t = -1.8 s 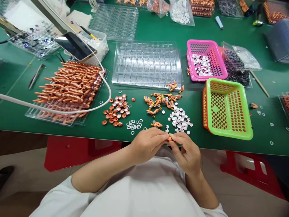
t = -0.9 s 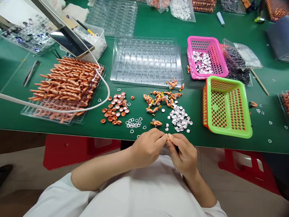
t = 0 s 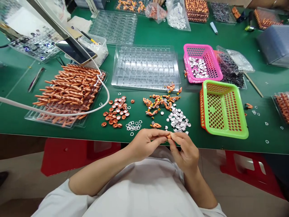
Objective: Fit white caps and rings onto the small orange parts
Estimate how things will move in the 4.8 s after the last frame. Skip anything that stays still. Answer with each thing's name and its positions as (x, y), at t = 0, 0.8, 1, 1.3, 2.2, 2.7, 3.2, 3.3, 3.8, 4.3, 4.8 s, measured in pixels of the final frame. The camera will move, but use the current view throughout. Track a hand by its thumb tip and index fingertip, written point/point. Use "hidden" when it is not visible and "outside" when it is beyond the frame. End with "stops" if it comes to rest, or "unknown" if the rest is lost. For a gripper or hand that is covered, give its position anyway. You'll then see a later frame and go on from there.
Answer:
left hand: (167, 139)/(173, 135) (169, 137)/(168, 134) (169, 139)/(167, 135) (169, 141)/(166, 137) (165, 136)/(168, 136) (168, 135)/(168, 134) (166, 133)/(165, 135) (166, 133)/(165, 134) (165, 133)/(163, 137) (167, 137)/(166, 136) (167, 135)/(166, 136)
right hand: (171, 142)/(169, 136) (171, 143)/(168, 136) (171, 142)/(168, 137) (171, 140)/(170, 136) (171, 139)/(170, 135) (170, 137)/(167, 133) (170, 139)/(167, 135) (168, 139)/(167, 134) (167, 140)/(166, 131) stops

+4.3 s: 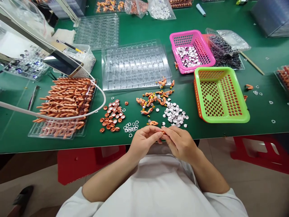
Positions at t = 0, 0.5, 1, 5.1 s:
left hand: (162, 133)/(162, 133) (162, 132)/(162, 133) (167, 143)/(164, 128) (69, 130)/(67, 125)
right hand: (165, 137)/(160, 129) (164, 137)/(160, 129) (165, 139)/(161, 134) (156, 140)/(153, 136)

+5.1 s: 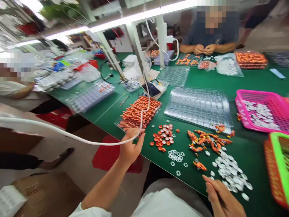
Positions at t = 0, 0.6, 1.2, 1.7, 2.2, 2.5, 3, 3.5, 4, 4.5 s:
small orange part with yellow band: (200, 166) (202, 166) (205, 168) (214, 167) (221, 177) (223, 183) (220, 191) (222, 191) (223, 193) (224, 194)
left hand: (143, 135)/(144, 131) (196, 168)/(201, 164) (200, 169)/(204, 171) (200, 170)/(205, 173) (215, 183)/(217, 174) (221, 185)/(222, 183) (219, 188)/(220, 187) (217, 187)/(214, 180) (220, 199)/(232, 207) (214, 194)/(227, 194)
right hand: (207, 190)/(202, 182) (211, 174)/(206, 165) (208, 171)/(203, 164) (220, 172)/(216, 166) (229, 183)/(227, 176) (229, 189)/(228, 184) (228, 194)/(227, 189) (231, 203)/(233, 199) (228, 203)/(219, 192) (223, 196)/(221, 198)

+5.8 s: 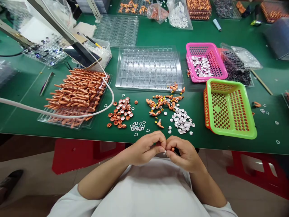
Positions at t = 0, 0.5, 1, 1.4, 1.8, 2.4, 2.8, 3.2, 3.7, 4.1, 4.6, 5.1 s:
small orange part with yellow band: (173, 149) (168, 150) hidden hidden hidden hidden (166, 148) (168, 146) (170, 149) (184, 144) (200, 143) (199, 145)
small white ring: (164, 153) (164, 151) (163, 152) (163, 151) (163, 151) (163, 148) (163, 149) (163, 148) (163, 147) (152, 132) hidden hidden
left hand: (165, 148)/(163, 153) (165, 147)/(164, 151) (165, 148)/(164, 152) (164, 147)/(163, 151) (164, 146)/(163, 151) (162, 145)/(161, 148) (162, 145)/(161, 149) (162, 145)/(161, 148) (161, 144)/(161, 147) (149, 130)/(150, 133) (152, 124)/(156, 120) (172, 120)/(171, 121)
right hand: (168, 152)/(169, 154) (168, 152)/(167, 151) (169, 153)/(166, 154) (168, 152)/(165, 151) (168, 152)/(165, 153) (167, 150)/(166, 149) (167, 150)/(165, 150) (166, 149)/(165, 146) (166, 148)/(165, 149) (179, 143)/(178, 143) (195, 142)/(195, 144) (194, 144)/(193, 145)

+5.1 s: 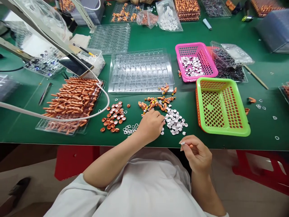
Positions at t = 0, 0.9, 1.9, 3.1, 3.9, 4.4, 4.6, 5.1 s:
small orange part with yellow band: (189, 145) (186, 140) (165, 147) (165, 139) (165, 143) (164, 144) (163, 140) (160, 142)
small white round cap: hidden (165, 132) (158, 133) (157, 141) (156, 145) (156, 146) hidden hidden
left hand: (164, 121)/(164, 122) (166, 129)/(165, 129) (159, 137)/(161, 131) (157, 142)/(161, 139) (155, 144)/(159, 145) (154, 145)/(160, 145) (157, 145)/(159, 141) (157, 142)/(157, 139)
right hand: (185, 144)/(184, 145) (182, 139)/(180, 142) (163, 148)/(161, 148) (160, 140)/(162, 143) (159, 144)/(161, 148) (156, 143)/(161, 147) (157, 140)/(161, 142) (160, 145)/(160, 144)

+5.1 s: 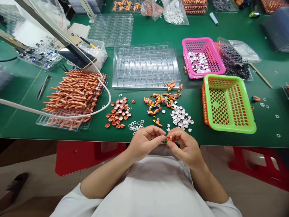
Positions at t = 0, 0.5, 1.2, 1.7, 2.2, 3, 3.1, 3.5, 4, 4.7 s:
small orange part with yellow band: (169, 139) (167, 139) (167, 141) (163, 144) (160, 139) (162, 140) (162, 140) (160, 141) (159, 141) (162, 139)
small white round cap: hidden hidden (162, 141) (157, 142) (155, 137) (158, 137) (159, 138) (158, 139) hidden hidden
left hand: (166, 138)/(165, 136) (164, 138)/(164, 139) (163, 145)/(159, 136) (160, 149)/(152, 138) (157, 141)/(154, 135) (160, 140)/(159, 137) stops
right hand: (170, 142)/(169, 140) (168, 142)/(166, 141) (166, 142)/(162, 141) (162, 145)/(158, 146) (159, 139)/(156, 140) (162, 134)/(161, 140) (162, 134)/(161, 140) (161, 137)/(161, 141) (162, 139)/(160, 138) (162, 141)/(159, 140)

